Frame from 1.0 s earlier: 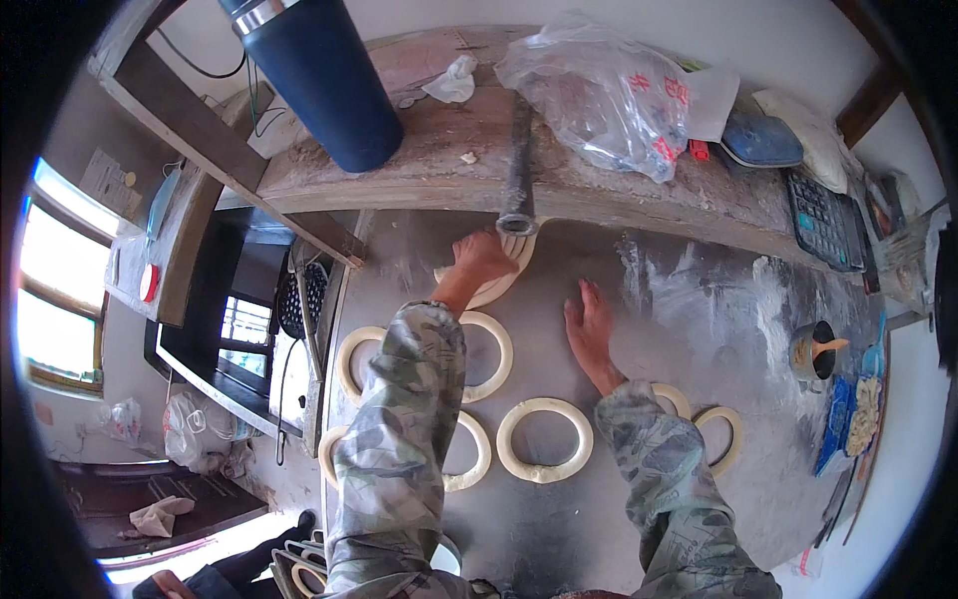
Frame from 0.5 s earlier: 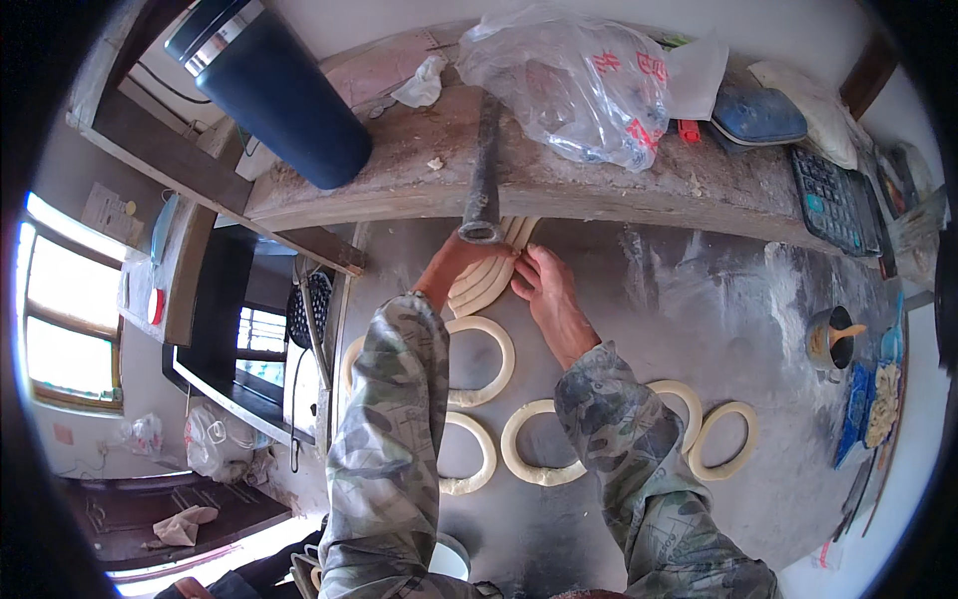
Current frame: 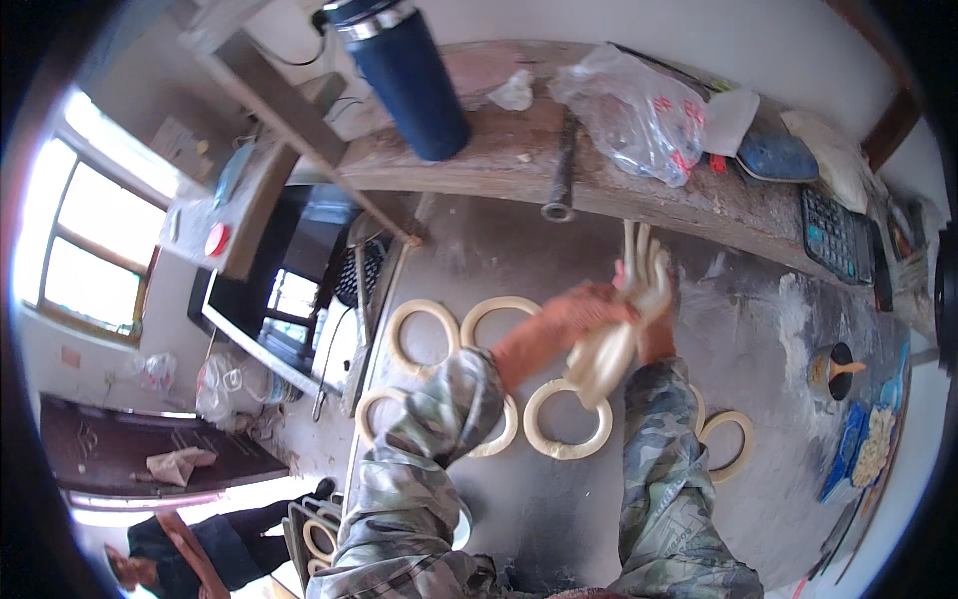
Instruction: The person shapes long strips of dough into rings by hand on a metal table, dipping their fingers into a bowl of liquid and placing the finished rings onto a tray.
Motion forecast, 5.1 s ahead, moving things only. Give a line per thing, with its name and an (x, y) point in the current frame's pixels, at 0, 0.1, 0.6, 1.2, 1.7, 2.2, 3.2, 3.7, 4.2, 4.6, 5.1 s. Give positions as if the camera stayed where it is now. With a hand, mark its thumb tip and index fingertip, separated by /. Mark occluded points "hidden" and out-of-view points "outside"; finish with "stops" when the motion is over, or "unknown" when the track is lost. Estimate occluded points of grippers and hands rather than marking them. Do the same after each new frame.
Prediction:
bundle of long dough strips: (629, 317) (636, 351) (638, 564) (608, 547) (604, 546) (605, 534) (614, 533) stops
single long dough strip: hidden hidden hidden hidden hidden hidden (619, 535) (626, 544) (616, 565) (617, 547) (619, 554)
left hand: (630, 316)/(629, 300) (642, 368)/(646, 348) (614, 582)/(631, 549) (565, 553)/(577, 527) (553, 550)/(559, 537) (547, 547)/(549, 537) (552, 540)/(553, 533) (550, 558)/(552, 552) (556, 562)/(554, 556) (568, 546)/(564, 540) (544, 563)/(539, 557)
right hand: (668, 265)/(638, 256) (695, 288)/(657, 266) (741, 519)/(731, 492) (686, 542)/(673, 524) (697, 532)/(689, 514) (704, 511)/(696, 495) (701, 520)/(696, 506) (703, 532)/(696, 524) (668, 576)/(684, 563) (635, 554)/(644, 546) (674, 566)/(680, 560)

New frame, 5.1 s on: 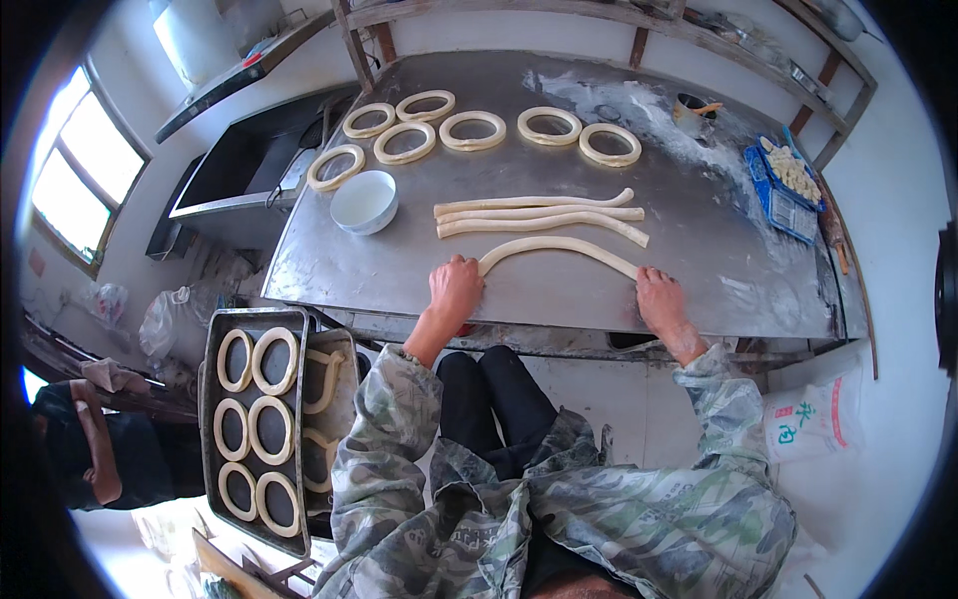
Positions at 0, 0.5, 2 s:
single long dough strip: (557, 243) (556, 235) (348, 143)
left hand: (477, 277)/(471, 273) (490, 268)/(481, 264) (342, 188)/(340, 182)
right hand: (640, 285)/(642, 273) (619, 274)/(629, 274) (373, 159)/(371, 152)

